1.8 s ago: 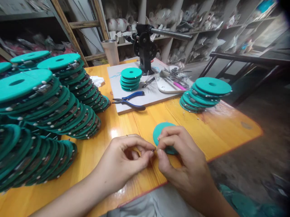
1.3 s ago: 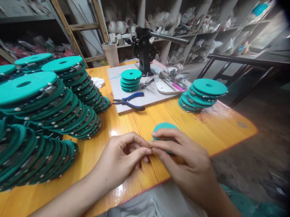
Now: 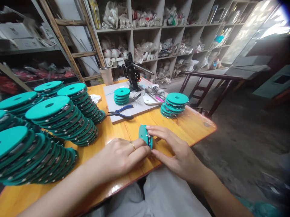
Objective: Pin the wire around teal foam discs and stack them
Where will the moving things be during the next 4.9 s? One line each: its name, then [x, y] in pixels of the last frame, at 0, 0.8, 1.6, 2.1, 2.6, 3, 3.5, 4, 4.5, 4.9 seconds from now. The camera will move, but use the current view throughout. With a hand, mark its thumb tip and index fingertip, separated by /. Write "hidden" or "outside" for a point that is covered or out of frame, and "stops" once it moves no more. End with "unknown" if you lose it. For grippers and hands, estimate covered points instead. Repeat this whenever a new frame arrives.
teal foam disc with wire: [145, 137] [146, 141] [143, 145] [151, 159] [153, 165] [156, 165] [157, 165] [158, 163] [159, 164] [159, 166]
left hand: [142, 151]/[145, 154] [143, 142]/[144, 144] [144, 145]/[145, 149] [155, 155]/[155, 155] [157, 153]/[156, 155] [158, 153]/[159, 154] [156, 153]/[158, 153] [156, 152]/[158, 152] [157, 154]/[159, 155] [158, 155]/[162, 156]
right hand: [154, 150]/[148, 135] [153, 141]/[148, 142] [153, 141]/[150, 144] [162, 148]/[160, 155] [162, 152]/[164, 153] [164, 153]/[165, 152] [175, 148]/[173, 148] [170, 150]/[169, 150] [171, 154]/[171, 156] [173, 159]/[173, 159]

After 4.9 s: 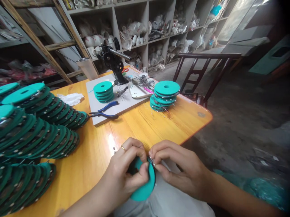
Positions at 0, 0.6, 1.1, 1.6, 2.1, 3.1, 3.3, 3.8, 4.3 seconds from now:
teal foam disc with wire: [143, 178] [142, 155] [145, 153] [143, 155] [143, 154] outside outside hidden outside
left hand: [144, 162]/[146, 165] [134, 151]/[133, 154] [138, 156]/[137, 159] [138, 160]/[137, 164] [138, 159]/[137, 162] [124, 159]/[126, 146] [124, 161]/[127, 148] [126, 162]/[128, 148] [125, 164]/[127, 150]
right hand: [160, 167]/[159, 169] [136, 180]/[139, 133] [139, 158]/[139, 135] [135, 157]/[139, 140] [132, 155]/[137, 135] unknown

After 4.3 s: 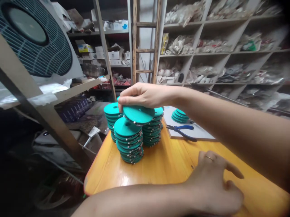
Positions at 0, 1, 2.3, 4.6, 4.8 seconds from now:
teal foam disc with wire: [138, 113] [126, 123] [147, 118] [147, 118] hidden
teal foam disc with wire: hidden hidden [263, 160] [242, 180] [242, 180]
left hand: [236, 190]/[240, 179] [234, 189]/[241, 179] [278, 189]/[264, 189] [205, 170]/[200, 170] [217, 168]/[206, 166]
right hand: [117, 103]/[121, 114] [138, 138]/[125, 124] [278, 181]/[274, 162] [229, 177]/[226, 179] [225, 177]/[225, 183]

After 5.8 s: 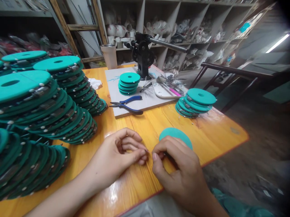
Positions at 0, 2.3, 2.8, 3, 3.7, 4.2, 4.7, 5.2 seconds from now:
teal foam disc with wire: [176, 142] [176, 142] [176, 142] [176, 142] [174, 146] [170, 146] stops
right hand: [157, 153]/[158, 160] outside unknown

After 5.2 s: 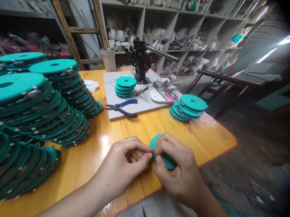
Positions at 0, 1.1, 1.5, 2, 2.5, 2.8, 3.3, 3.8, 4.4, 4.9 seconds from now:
teal foam disc with wire: [163, 151] [163, 151] [164, 152] [163, 151] [164, 152] [163, 150] [159, 148] [153, 153] [157, 162] [158, 168]
left hand: [151, 153]/[153, 156] [152, 153]/[153, 155] [152, 156]/[150, 160] [150, 160]/[148, 167] [148, 167]/[153, 171] [153, 179]/[159, 184] [153, 179]/[161, 183] [143, 163]/[153, 166] [151, 163]/[163, 170] [151, 162]/[161, 167]
right hand: [159, 157]/[161, 162] [158, 155]/[157, 161] [159, 156]/[151, 155] [166, 162]/[164, 166] [171, 166]/[165, 157] [177, 169]/[180, 142] [165, 176]/[168, 145] [161, 174]/[153, 140] [169, 186]/[169, 151] [176, 169]/[168, 160]

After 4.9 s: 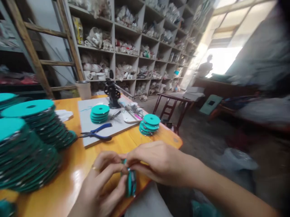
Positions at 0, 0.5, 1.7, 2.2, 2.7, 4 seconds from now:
teal foam disc with wire: [130, 180] [130, 182] [124, 189] [122, 187] [126, 185] [71, 176]
left hand: [120, 173]/[125, 173] [122, 176]/[126, 174] [121, 177]/[125, 177] [121, 175]/[124, 175] [124, 182]/[128, 182] outside
right hand: [131, 169]/[128, 165] [134, 178]/[127, 175] [128, 185]/[135, 188] [132, 210]/[124, 171] [136, 206]/[130, 175] [93, 171]/[75, 180]

